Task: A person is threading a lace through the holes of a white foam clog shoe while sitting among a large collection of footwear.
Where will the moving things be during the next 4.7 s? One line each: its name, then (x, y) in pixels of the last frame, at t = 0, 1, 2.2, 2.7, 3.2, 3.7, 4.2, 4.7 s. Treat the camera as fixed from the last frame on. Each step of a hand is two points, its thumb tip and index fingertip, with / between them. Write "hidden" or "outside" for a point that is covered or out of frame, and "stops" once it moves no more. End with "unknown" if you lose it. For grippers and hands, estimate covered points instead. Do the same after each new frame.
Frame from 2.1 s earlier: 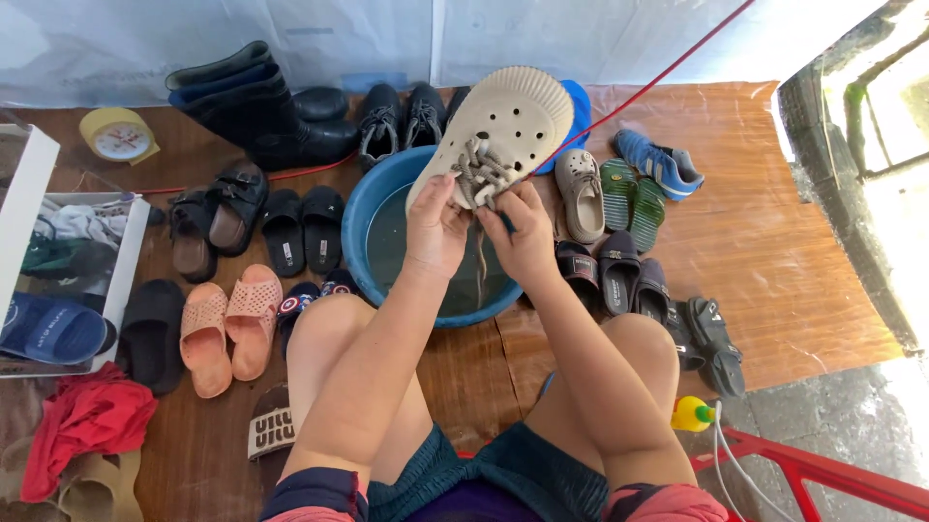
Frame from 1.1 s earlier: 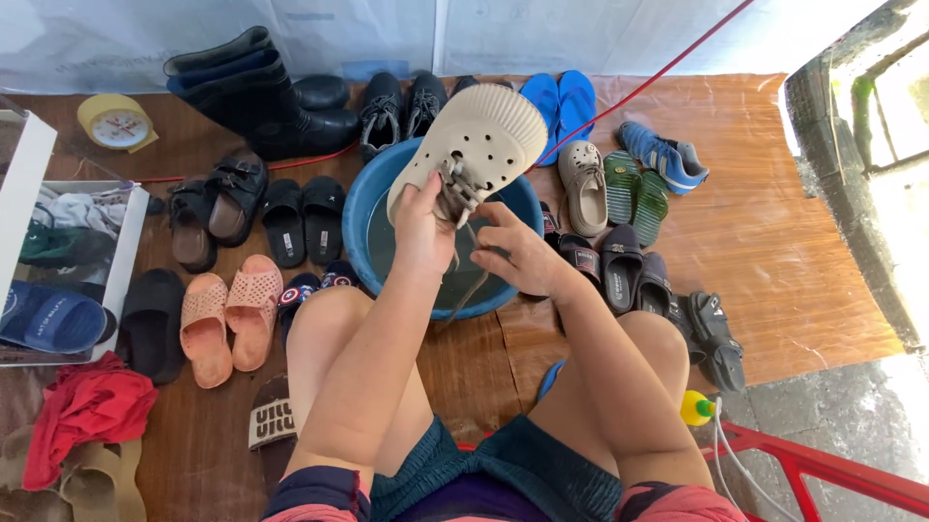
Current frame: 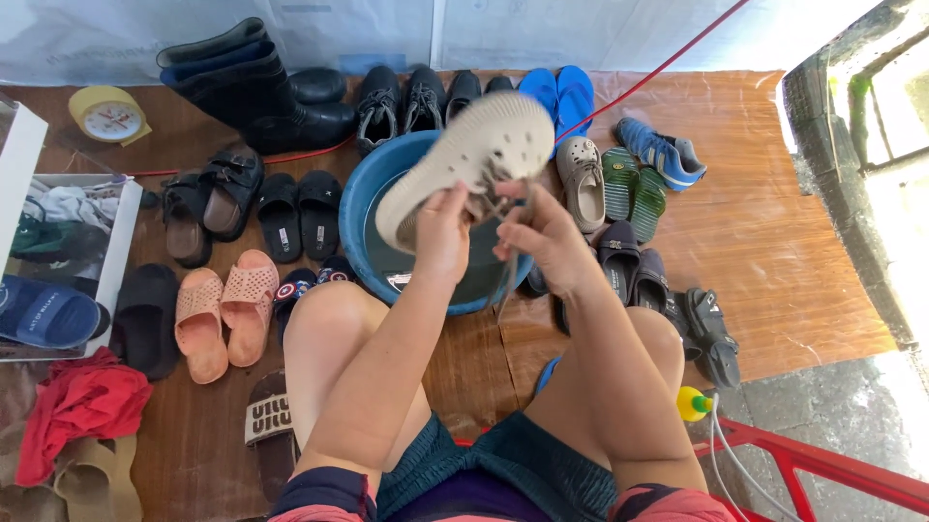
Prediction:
white foam clog with laces: (469, 164) (509, 235) (496, 233) (477, 208) (477, 187) (493, 187) (496, 207) (473, 217)
left hand: (464, 179)/(469, 193) (529, 221)/(537, 154) (520, 153)/(516, 145) (494, 152)/(488, 158) (499, 137)/(495, 146) (445, 117)/(442, 119) (514, 191)/(493, 182) (503, 176)/(511, 180)
right hand: (498, 231)/(498, 198) (534, 188)/(534, 184) (525, 158)/(530, 145) (503, 171)/(501, 155) (513, 158)/(516, 154) (530, 165)/(533, 157) (527, 162)/(512, 155) (522, 168)/(504, 154)

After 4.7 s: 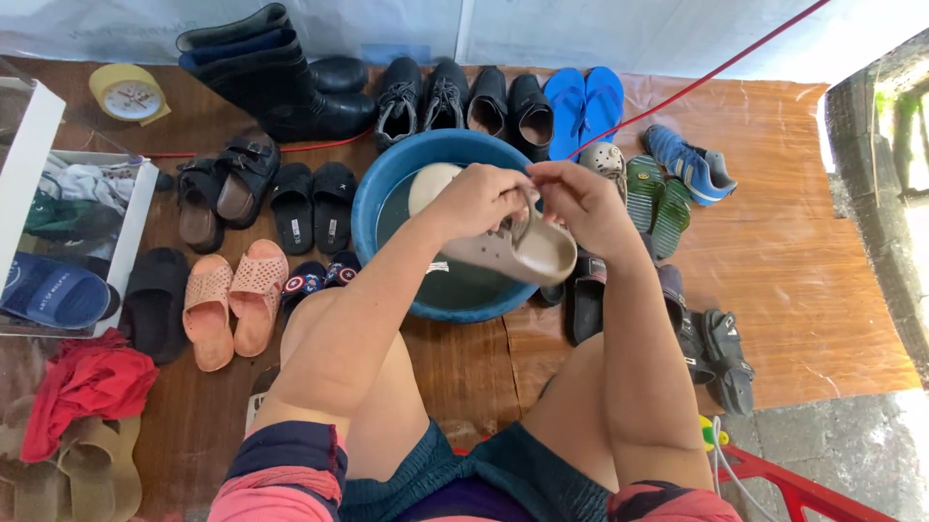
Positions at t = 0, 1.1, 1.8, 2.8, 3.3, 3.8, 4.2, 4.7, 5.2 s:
white foam clog with laces: (491, 235) (490, 237) (507, 246) (500, 190) (558, 162) (564, 166) (521, 179) (519, 164) (538, 199)
left hand: (526, 196)/(534, 199) (506, 171)/(522, 175) (532, 177)/(513, 184) (502, 234)/(509, 198) (511, 229)/(515, 217) (509, 208)/(512, 200) (493, 200)/(496, 222) (492, 203)/(494, 190) (515, 232)/(518, 220)
right hand: (546, 188)/(527, 172) (518, 204)/(529, 194) (542, 187)/(534, 198) (524, 210)/(522, 205) (553, 193)/(596, 183) (536, 205)/(597, 187) (495, 234)/(535, 202) (532, 235)/(565, 195) (559, 219)/(579, 187)

